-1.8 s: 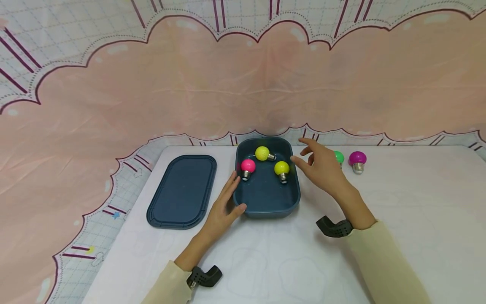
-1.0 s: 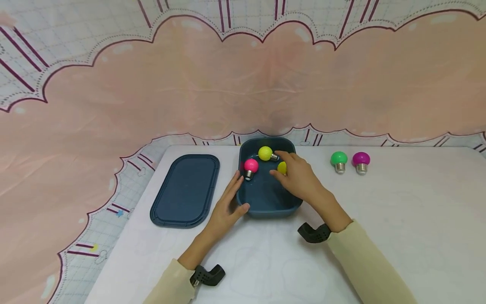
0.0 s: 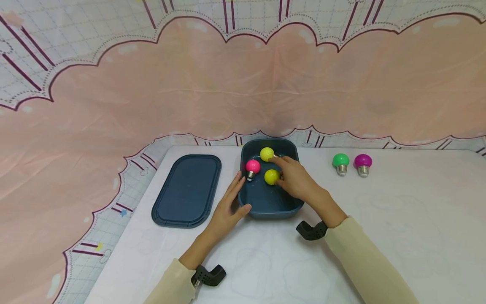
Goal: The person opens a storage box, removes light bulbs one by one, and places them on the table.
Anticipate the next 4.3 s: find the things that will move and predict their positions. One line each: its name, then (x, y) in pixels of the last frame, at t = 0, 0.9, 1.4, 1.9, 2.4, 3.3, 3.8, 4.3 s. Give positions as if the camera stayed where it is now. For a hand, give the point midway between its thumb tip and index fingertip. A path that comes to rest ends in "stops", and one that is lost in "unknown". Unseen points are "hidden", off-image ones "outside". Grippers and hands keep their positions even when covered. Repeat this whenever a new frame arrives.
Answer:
yellow light bulb: (273, 177) (261, 185) (259, 188) (259, 180) (281, 163) (348, 142) (378, 141) (393, 149)
right hand: (267, 171) (254, 182) (253, 186) (253, 180) (276, 163) (344, 141) (374, 138) (390, 146)

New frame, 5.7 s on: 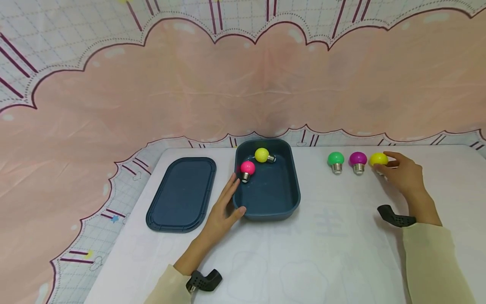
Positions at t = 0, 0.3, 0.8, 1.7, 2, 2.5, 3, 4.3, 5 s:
right hand: (375, 158) (376, 158) (380, 157) (362, 142) (337, 140) (294, 146) (264, 154) (256, 158) (253, 165)

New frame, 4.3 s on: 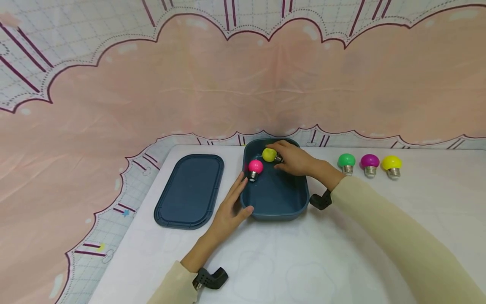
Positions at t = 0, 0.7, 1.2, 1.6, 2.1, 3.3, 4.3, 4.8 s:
yellow light bulb: (270, 155) (269, 163) (270, 166) (271, 164) (287, 153) (359, 157) (402, 160) (418, 160)
right hand: (265, 157) (262, 164) (262, 166) (264, 164) (280, 153) (350, 156) (391, 157) (410, 155)

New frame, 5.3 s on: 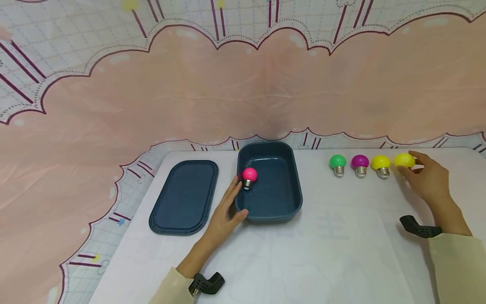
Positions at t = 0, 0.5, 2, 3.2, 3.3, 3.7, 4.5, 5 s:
right hand: (399, 159) (399, 160) (406, 150) (323, 144) (315, 145) (287, 157) (254, 176) (245, 178)

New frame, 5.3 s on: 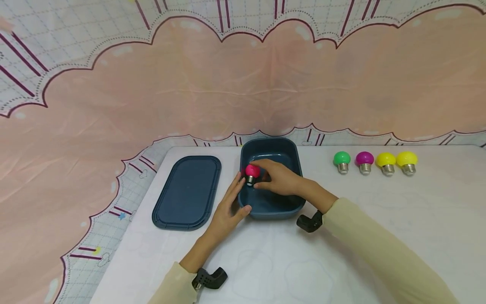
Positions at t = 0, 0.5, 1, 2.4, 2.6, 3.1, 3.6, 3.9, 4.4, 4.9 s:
pink light bulb: (252, 173) (252, 175) (256, 176) (259, 177) (259, 177) (260, 170) (278, 150) (297, 141) (327, 139) (359, 136)
right hand: (247, 174) (245, 176) (246, 177) (250, 175) (250, 175) (252, 169) (271, 149) (292, 139) (320, 137) (355, 134)

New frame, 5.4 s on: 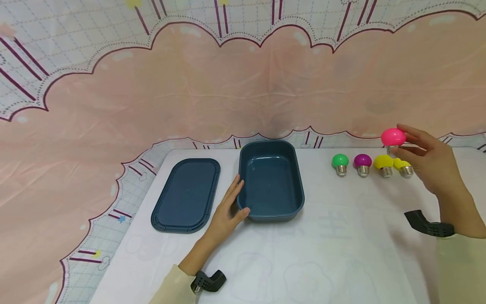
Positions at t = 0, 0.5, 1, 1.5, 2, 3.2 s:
pink light bulb: (393, 139) (425, 145) (437, 155) (431, 162) (425, 164) (424, 165)
right hand: (388, 135) (425, 138) (440, 147) (434, 157) (426, 160) (428, 160)

